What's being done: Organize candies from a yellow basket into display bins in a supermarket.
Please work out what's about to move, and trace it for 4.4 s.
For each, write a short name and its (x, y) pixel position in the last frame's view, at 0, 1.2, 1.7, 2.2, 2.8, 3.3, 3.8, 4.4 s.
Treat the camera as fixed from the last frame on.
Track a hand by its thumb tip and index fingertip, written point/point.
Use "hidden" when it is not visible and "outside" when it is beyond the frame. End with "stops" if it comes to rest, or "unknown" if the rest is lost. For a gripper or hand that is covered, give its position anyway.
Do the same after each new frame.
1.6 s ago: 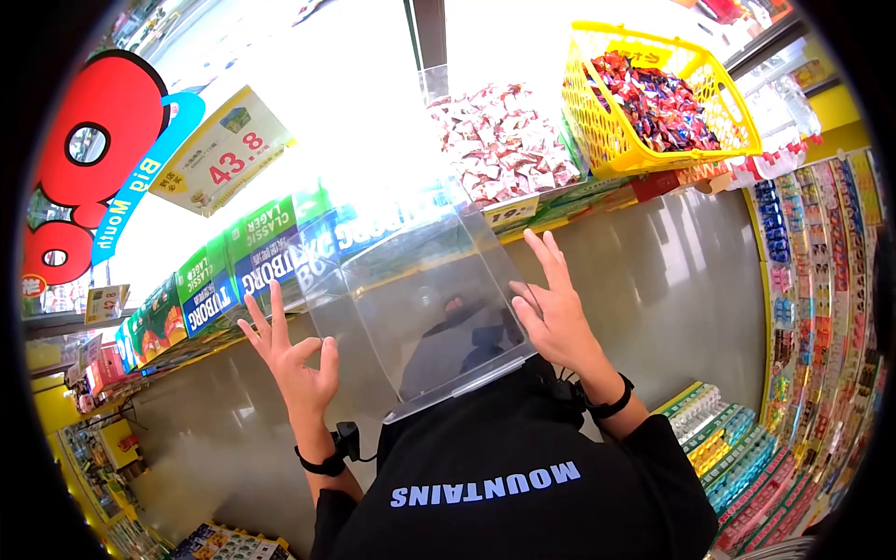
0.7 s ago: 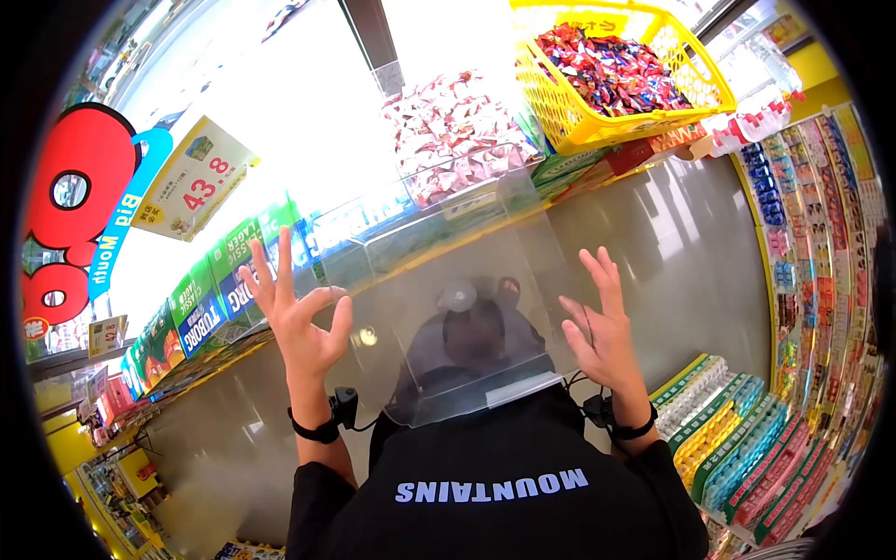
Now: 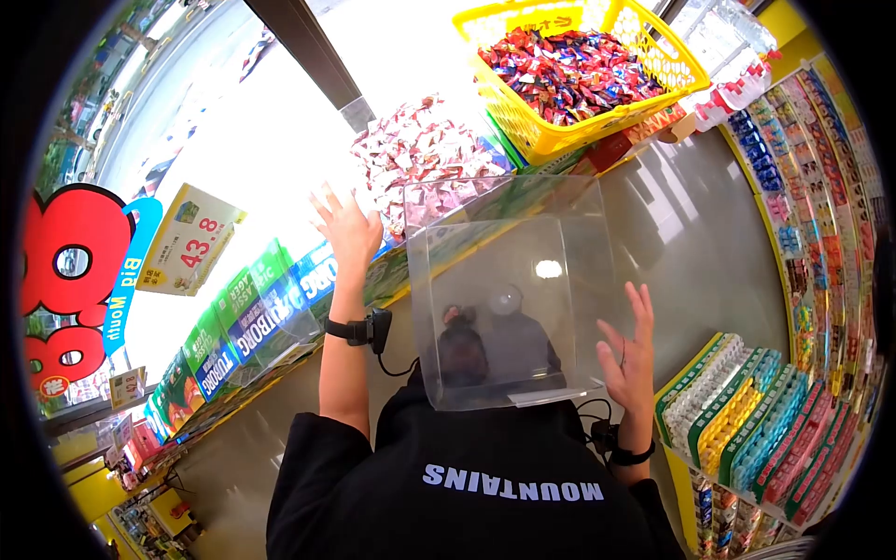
clear plastic display bin: (507, 291) (515, 278) (476, 273) (497, 253) (496, 254) (487, 222) (452, 179) (435, 142)
clear bin of pink-and-white candies: (423, 165) (371, 196) (327, 227) stops
left hand: (369, 212)/(351, 190) (301, 225)/(297, 226) (263, 260)/(259, 259) (377, 231)/(372, 224) (406, 283)/(396, 267) (409, 265)/(402, 256) (491, 278)/(468, 247) (462, 219)/(451, 224)
right hand: (603, 347)/(599, 330) (611, 330)/(606, 314) (591, 310)/(582, 293) (601, 290)/(593, 276) (602, 269)/(596, 261) (597, 232)/(591, 226) (540, 190)/(539, 188) (546, 212)/(549, 189)

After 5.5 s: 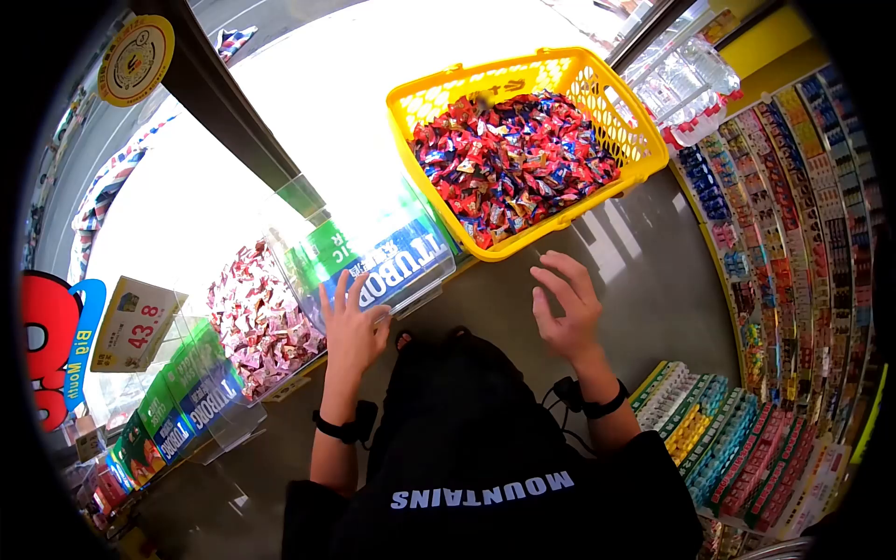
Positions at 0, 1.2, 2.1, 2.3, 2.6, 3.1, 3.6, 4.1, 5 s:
red wrapped candy: hidden hidden hidden (560, 169) (540, 204) (361, 260) (344, 272) hidden hidden
left hand: (382, 321)/(384, 312) (517, 196)/(506, 157) (522, 197)/(506, 166) (543, 203)/(519, 168) (539, 217)/(533, 203) (363, 270)/(358, 272) (342, 281)/(331, 273) (437, 192)/(425, 157) (470, 148)/(457, 133)
right hand: (537, 290)/(534, 271) (635, 158)/(630, 138) (537, 156)/(535, 152) (566, 177)/(558, 168) (557, 208)/(553, 193) (549, 196)/(540, 180) (548, 193)/(536, 179) (553, 188)/(546, 170) (584, 163)/(583, 146)

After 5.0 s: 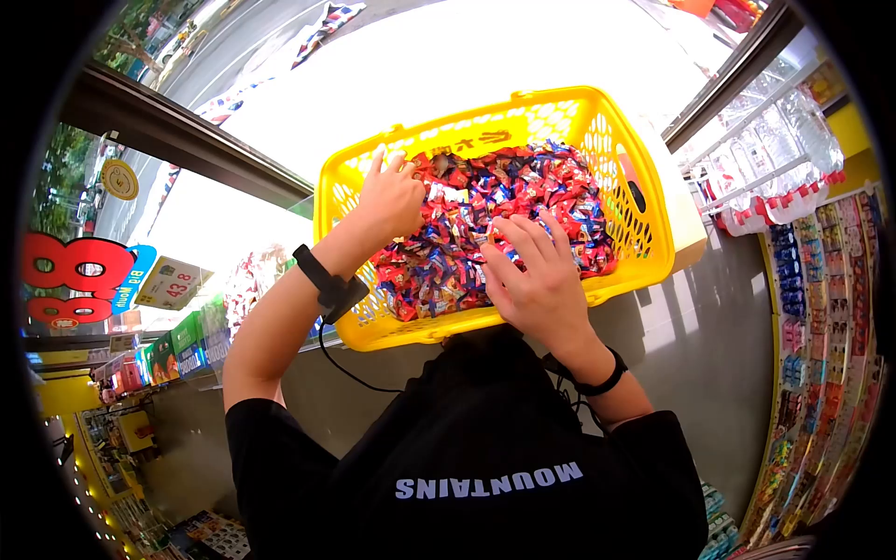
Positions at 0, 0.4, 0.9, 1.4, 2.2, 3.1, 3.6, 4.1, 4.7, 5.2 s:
red wrapped candy: hidden hidden hidden (451, 280) (236, 353) (272, 281) (290, 264) (291, 249) (286, 252) (283, 251)
left hand: (413, 216)/(406, 197) (418, 217)/(415, 200) (419, 223)/(415, 212) (444, 293)/(432, 281) (265, 355)/(264, 342) (285, 313)/(261, 276) stops
right hand: (492, 271)/(492, 249) (491, 271)/(493, 251) (494, 272)/(493, 252) (470, 288)/(461, 260) (271, 355)/(261, 343) (291, 274)/(295, 271) (314, 295)/(305, 261) (313, 274)/(302, 252) (312, 275)/(306, 259) (308, 263)/(306, 254)

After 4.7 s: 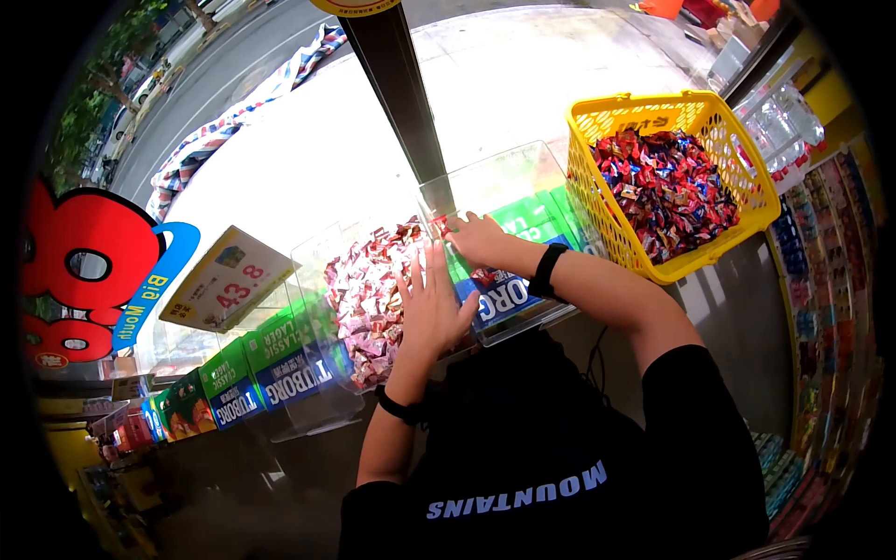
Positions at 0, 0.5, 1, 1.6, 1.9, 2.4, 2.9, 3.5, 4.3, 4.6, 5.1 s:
red wrapped candy: (483, 276) (483, 276) (483, 276) (483, 276) (483, 276) (476, 248) (470, 222) (467, 219) stops
right hand: (467, 255)/(452, 239) (462, 241)/(456, 232) (466, 241)/(457, 230) (453, 248)/(447, 229) (449, 243)/(442, 228) (490, 285)/(485, 274) (487, 251)/(478, 232) (485, 254)/(469, 214) (486, 250)/(466, 215) (482, 252)/(461, 214) (495, 282)/(471, 242)

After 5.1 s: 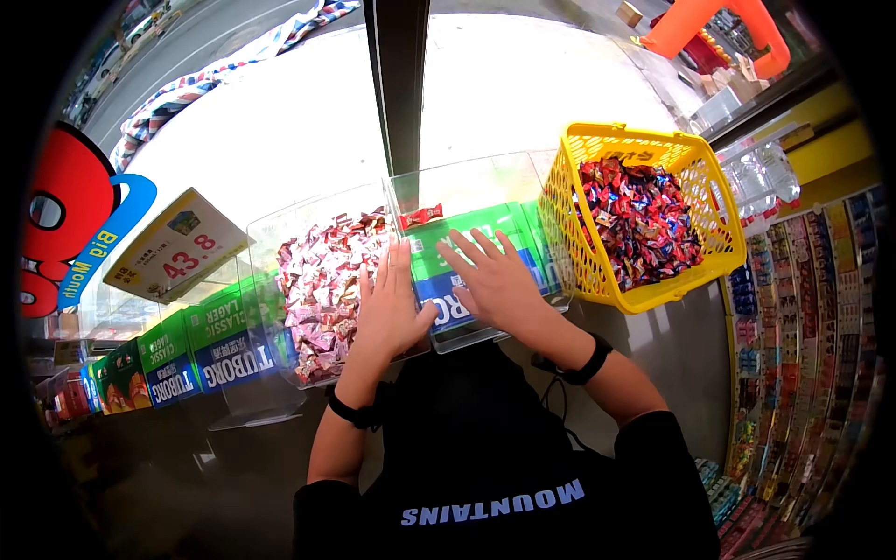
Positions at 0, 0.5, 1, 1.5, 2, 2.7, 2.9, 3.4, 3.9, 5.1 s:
red wrapped candy: hidden hidden hidden hidden hidden hidden hidden (639, 305) (590, 275) (458, 208)
left hand: (428, 304)/(398, 243) (527, 301)/(520, 239) (664, 287)/(663, 238) (655, 276)/(651, 235) (657, 278)/(651, 240) (678, 297)/(667, 269) (661, 299)/(660, 285) (647, 310)/(642, 299) (581, 294)/(592, 275) (461, 243)/(459, 203)
right hand: (459, 289)/(441, 244) (606, 327)/(610, 292) (684, 287)/(690, 264) (728, 234)/(729, 216) (656, 232)/(653, 214) (701, 278)/(705, 265) (686, 294)/(686, 282) (670, 303)/(669, 292) (594, 287)/(599, 274) (616, 272)/(616, 250)

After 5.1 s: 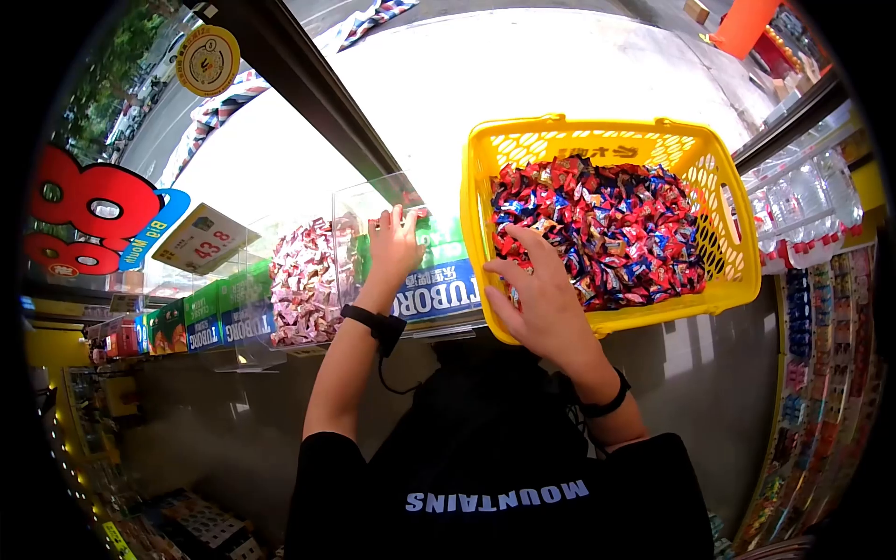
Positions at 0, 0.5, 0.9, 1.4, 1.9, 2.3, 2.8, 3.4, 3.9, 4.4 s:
left hand: (418, 247)/(413, 209) (440, 260)/(420, 216) (443, 250)/(414, 210) (437, 229)/(419, 189) (532, 267)/(528, 218) (581, 284)/(578, 228) (579, 289)/(581, 235) (519, 285)/(527, 262) (527, 264)/(518, 248) (533, 245)/(529, 236)
right hand: (489, 292)/(493, 267) (491, 290)/(494, 265) (491, 290)/(495, 267) (491, 290)/(496, 266) (548, 308)/(555, 281) (649, 274)/(661, 246) (645, 274)/(657, 250) (643, 271)/(651, 251) stops

